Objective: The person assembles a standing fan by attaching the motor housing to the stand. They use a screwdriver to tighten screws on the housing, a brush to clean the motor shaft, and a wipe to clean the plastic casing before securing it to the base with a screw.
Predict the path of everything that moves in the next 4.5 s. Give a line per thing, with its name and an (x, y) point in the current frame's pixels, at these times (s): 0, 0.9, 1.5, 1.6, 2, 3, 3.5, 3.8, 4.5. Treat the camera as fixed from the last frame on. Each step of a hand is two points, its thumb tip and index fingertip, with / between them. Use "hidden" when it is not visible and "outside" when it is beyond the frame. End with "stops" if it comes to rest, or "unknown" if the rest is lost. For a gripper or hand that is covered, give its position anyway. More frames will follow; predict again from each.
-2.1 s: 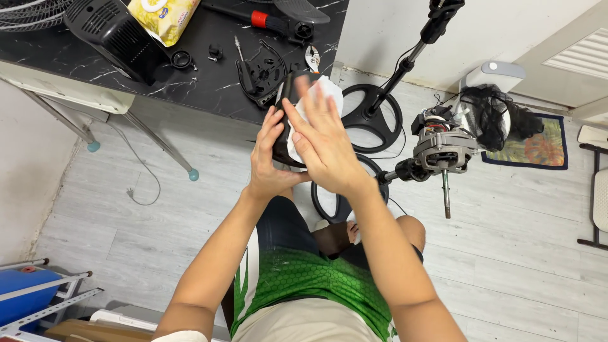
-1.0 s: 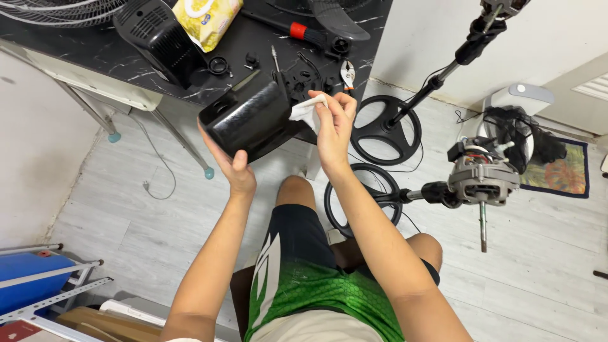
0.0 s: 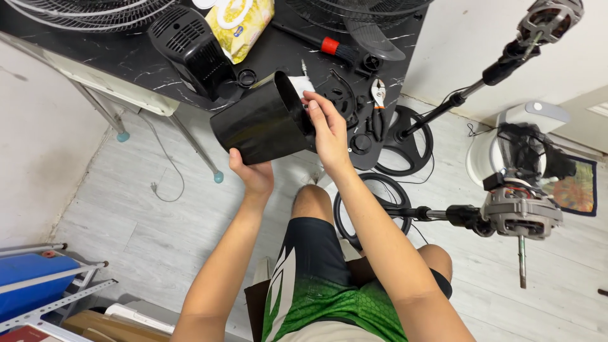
black plastic motor housing with two holes: (263, 121) (397, 163) (477, 183) (464, 161) (480, 143) (530, 198) (529, 194) (536, 201) (526, 200)
white wet wipe: (301, 86) (297, 105) stops
fan stand with metal motor: (519, 211) (519, 211) (519, 211) (519, 211) (511, 211) (508, 234) (508, 234) (506, 232) (492, 231)
left hand: (231, 148)/(248, 122) (331, 144)/(335, 116) (423, 152)/(405, 118) (428, 150)/(394, 113) (464, 154)/(410, 106) (494, 209)/(480, 142) (490, 187)/(475, 141) (499, 194)/(486, 140) (492, 186)/(481, 144)
right hand: (312, 104)/(306, 93) (418, 191)/(446, 153) (476, 219)/(524, 186) (474, 216)/(535, 192) (473, 216)/(564, 210) (479, 246)/(570, 241) (532, 243)/(557, 220) (518, 239)/(553, 220) (532, 223)/(556, 203)

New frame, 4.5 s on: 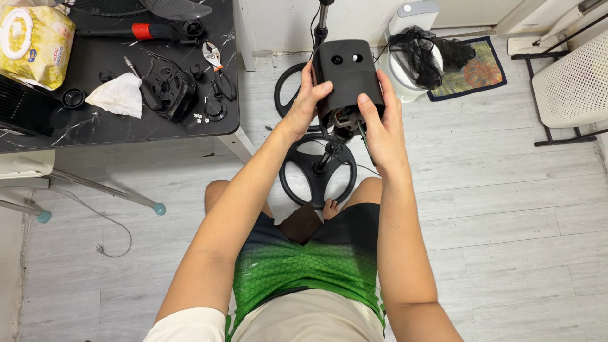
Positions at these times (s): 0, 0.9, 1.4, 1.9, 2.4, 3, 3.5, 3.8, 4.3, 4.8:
black plastic motor housing with two holes: (347, 80) (349, 77) (345, 77) (355, 90) (354, 93) stops
fan stand with metal motor: (348, 122) (352, 113) (358, 108) (347, 133) (338, 136) (330, 143) stops
left hand: (327, 84)/(318, 55) (329, 83)/(313, 50) (315, 76)/(307, 52) (326, 106)/(319, 65) (336, 124)/(308, 76) (326, 141)/(299, 90) (279, 118)/(275, 99) (228, 110)/(221, 98) (207, 106)/(202, 93) (206, 100)/(201, 89)
right hand: (364, 97)/(381, 71) (354, 124)/(358, 136) (365, 112)/(364, 123) (401, 102)/(398, 116) (398, 90)/(397, 90) (348, 93)/(360, 72) (275, 127)/(266, 111) (230, 108)/(228, 100) (216, 100)/(220, 94) (213, 94)/(220, 89)

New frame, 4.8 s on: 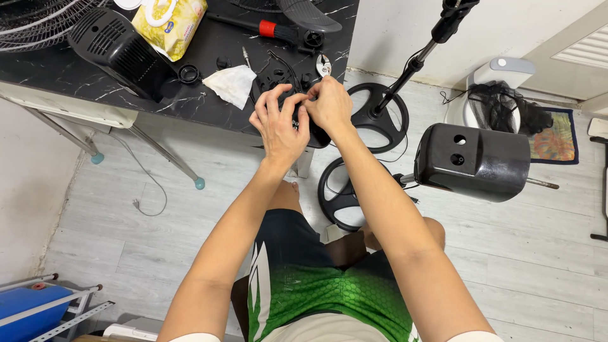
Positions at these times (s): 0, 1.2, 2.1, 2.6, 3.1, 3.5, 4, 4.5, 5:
black plastic motor housing with two holes: (472, 161) (474, 167) (473, 162) (478, 179) (476, 179) (474, 181) (466, 182) (463, 181) (477, 181)
fan stand with metal motor: (407, 180) (407, 180) (407, 188) (410, 189) (412, 193) (410, 194) (401, 192) (407, 196) (400, 187)
small silver screw: hidden (405, 148) (416, 150) (440, 163) (430, 160) (430, 163) (424, 167) (420, 165) (392, 147)
left hand: (304, 111)/(304, 99) (402, 154)/(404, 138) (416, 157)/(418, 145) (435, 169)/(438, 159) (432, 166)/(432, 153) (430, 169)/(433, 159) (420, 171)/(423, 161) (417, 172)/(418, 162) (387, 154)/(388, 143)
right hand: (305, 102)/(314, 99) (420, 170)/(477, 136) (516, 169)/(521, 140) (529, 209)/(531, 171) (526, 205)/(531, 168) (526, 198)/(523, 167) (524, 200)/(520, 166) (470, 169)/(474, 166) (397, 166)/(398, 153)

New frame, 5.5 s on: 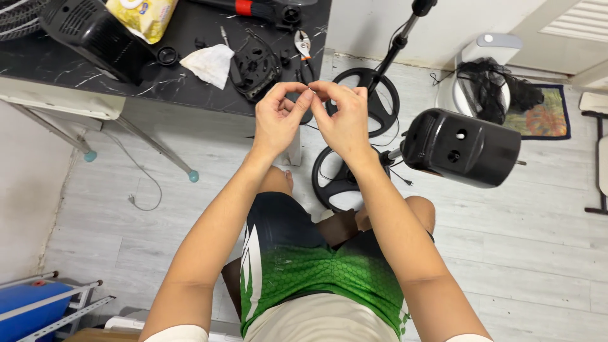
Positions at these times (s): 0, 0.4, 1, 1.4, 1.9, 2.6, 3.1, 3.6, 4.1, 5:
small silver screw: (309, 87) (288, 86) (281, 86) (282, 86) (310, 87) (361, 115) (371, 136) (383, 136) (384, 141) (393, 142)
black-handled screwdriver: (230, 52) (230, 52) (228, 45) (232, 45) (241, 39) (308, 110) (320, 116) (333, 115) (333, 117) (347, 127)
left hand: (309, 95)/(306, 90) (257, 69)/(243, 73) (246, 75)/(227, 70) (234, 72)/(234, 71) (236, 72)/(240, 59) (309, 109)/(292, 108) (320, 119)/(304, 109) (333, 116)/(317, 107) (333, 117)/(316, 109) (346, 128)/(330, 122)
right hand: (310, 98)/(312, 87) (284, 89)/(288, 83) (276, 90)/(281, 83) (277, 91)/(282, 84) (308, 91)/(308, 83) (362, 119)/(360, 108) (369, 139)/(367, 130) (387, 138)/(383, 130) (383, 145)/(382, 135) (400, 147)/(399, 139)

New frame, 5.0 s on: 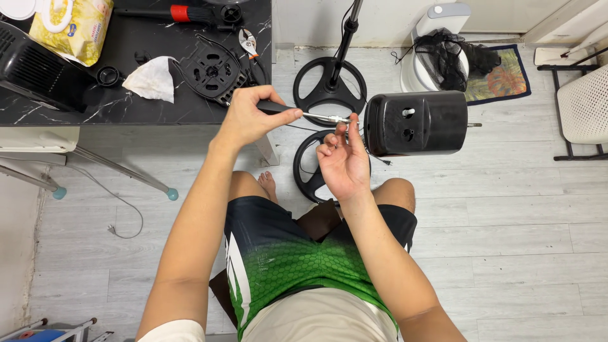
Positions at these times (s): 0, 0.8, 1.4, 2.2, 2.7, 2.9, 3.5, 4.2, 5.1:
small silver screw: (349, 121) (362, 125) (365, 126) (367, 119) (366, 125) (363, 129) (356, 120) (363, 123) (368, 118)
black-handled screwdriver: (298, 113) (311, 124) (315, 123) (316, 111) (313, 117) (313, 120) (310, 113) (316, 117) (321, 120)
left hand: (298, 115)/(282, 112) (311, 126)/(298, 122) (316, 124)/(302, 120) (308, 102)/(302, 106) (306, 117)/(307, 110) (307, 120)/(306, 115) (301, 114)/(302, 107) (312, 124)/(312, 109) (319, 125)/(322, 116)
right hand: (356, 124)/(354, 116) (367, 126)/(360, 119) (356, 176)/(351, 158) (388, 159)/(397, 83) (435, 141)/(476, 76) (409, 163)/(456, 82) (400, 157)/(443, 96) (409, 157)/(449, 92) (411, 155)/(462, 84)

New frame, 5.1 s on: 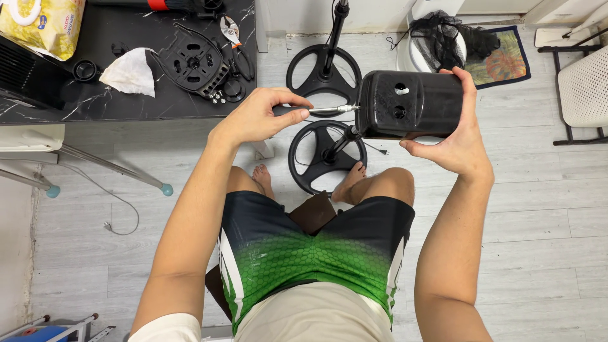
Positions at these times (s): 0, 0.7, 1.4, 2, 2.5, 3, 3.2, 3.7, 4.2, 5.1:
black-handled screwdriver: (309, 111) (313, 119) (314, 115) (344, 109) (336, 108) (337, 109) (343, 110) (332, 114) (339, 114) (332, 110)
left hand: (306, 116)/(310, 106) (310, 124)/(316, 113) (312, 114)/(316, 112) (344, 107)/(335, 113) (348, 120)/(347, 108) (349, 119)/(349, 108) (343, 110)/(343, 111) (348, 124)/(345, 112) stops
right hand: (402, 145)/(453, 69) (405, 149)/(452, 71) (405, 150)/(448, 69) (401, 146)/(448, 66) (402, 146)/(449, 70) (403, 148)/(448, 71) (402, 150)/(451, 65) (425, 146)/(424, 124) (406, 150)/(425, 100) (405, 145)/(445, 76)

